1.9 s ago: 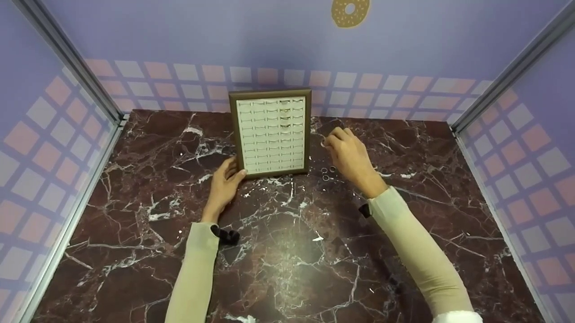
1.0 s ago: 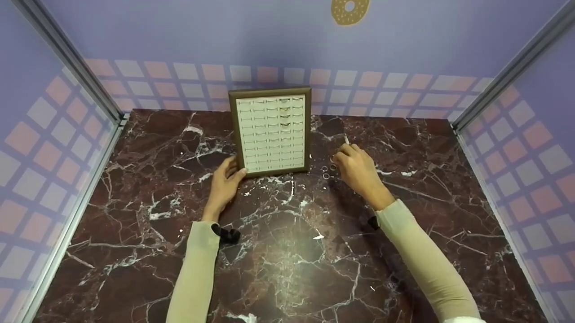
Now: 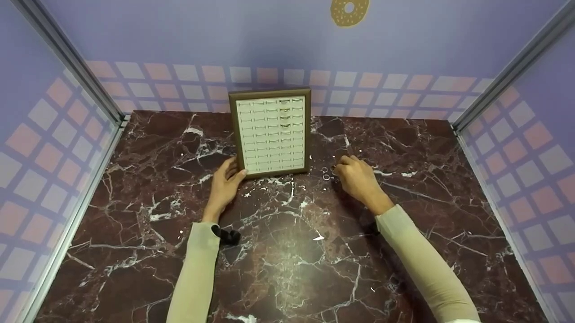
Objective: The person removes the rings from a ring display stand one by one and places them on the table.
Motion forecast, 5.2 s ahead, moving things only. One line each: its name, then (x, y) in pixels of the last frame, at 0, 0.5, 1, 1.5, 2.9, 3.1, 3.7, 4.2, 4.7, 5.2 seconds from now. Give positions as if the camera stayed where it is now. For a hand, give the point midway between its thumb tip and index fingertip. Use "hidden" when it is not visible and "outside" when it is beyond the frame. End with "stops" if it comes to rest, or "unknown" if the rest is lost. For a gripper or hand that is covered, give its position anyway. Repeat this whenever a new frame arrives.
right hand: (334, 168) (335, 170) (333, 172) (333, 173) (299, 138) (293, 134) (283, 125) stops

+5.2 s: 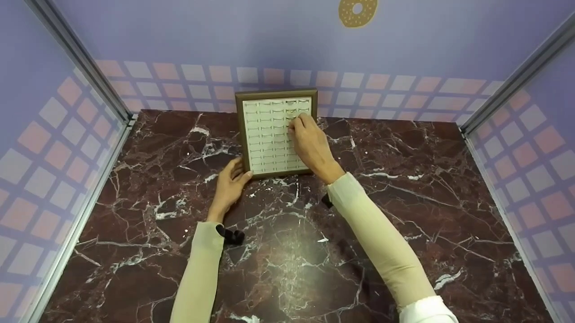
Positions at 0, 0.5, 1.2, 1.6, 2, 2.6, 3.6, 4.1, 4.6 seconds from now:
dark metal ring: (290, 127) (291, 128) (300, 135) (308, 139) (315, 143) (326, 149) (345, 165) (348, 172) (350, 177)
right hand: (289, 123) (291, 126) (298, 133) (306, 136) (314, 141) (326, 146) (344, 160) (346, 168) (349, 173)

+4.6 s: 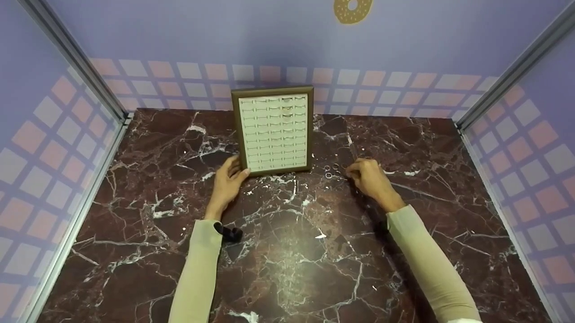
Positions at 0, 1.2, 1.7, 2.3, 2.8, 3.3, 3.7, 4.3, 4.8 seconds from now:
right hand: (346, 170) (344, 169) (330, 154) (311, 133) (297, 124) (288, 117) stops

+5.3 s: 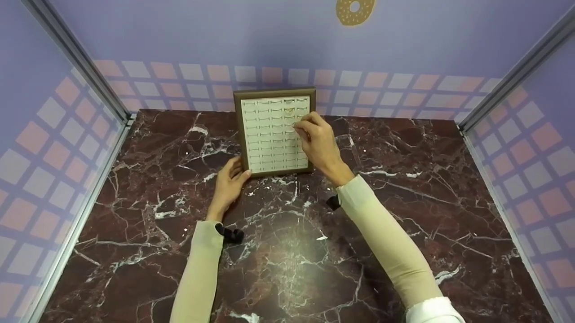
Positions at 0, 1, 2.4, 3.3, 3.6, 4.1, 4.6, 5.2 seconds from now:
gold ring: (295, 127) (311, 148) (328, 176) (332, 187) stops
right hand: (293, 125) (309, 143) (327, 172) (329, 182) (329, 182) (329, 182) (329, 182) (317, 165)

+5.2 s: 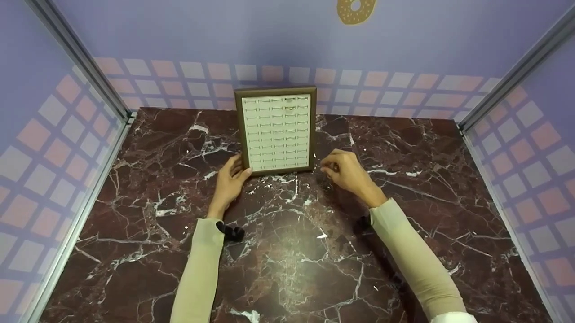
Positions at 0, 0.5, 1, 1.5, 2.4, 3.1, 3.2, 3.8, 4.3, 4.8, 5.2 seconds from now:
gold ring: (290, 109) (290, 109) (290, 109) (290, 109) (290, 108) (292, 110) (292, 111) (303, 119) (313, 126) (324, 138) (331, 147)
right hand: (318, 163) (305, 136) (297, 120) (292, 109) (289, 106) (293, 109) (294, 111) (303, 115) (314, 125) (324, 136) (332, 146)

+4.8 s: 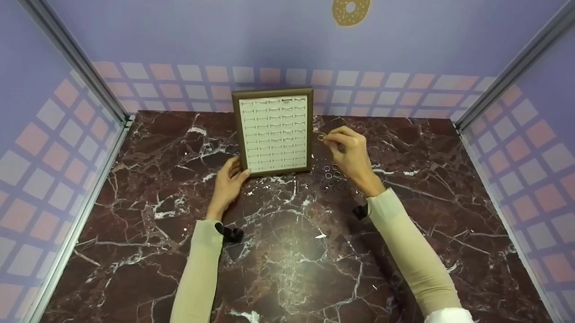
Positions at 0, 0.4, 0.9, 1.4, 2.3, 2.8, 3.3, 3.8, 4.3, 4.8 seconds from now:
gold ring: (322, 138) (328, 147) (336, 160) (340, 171) (340, 183) stops
right hand: (322, 136) (329, 146) (337, 158) (339, 169) (339, 179) (340, 179) (337, 171) (323, 156) (309, 135) (300, 122)

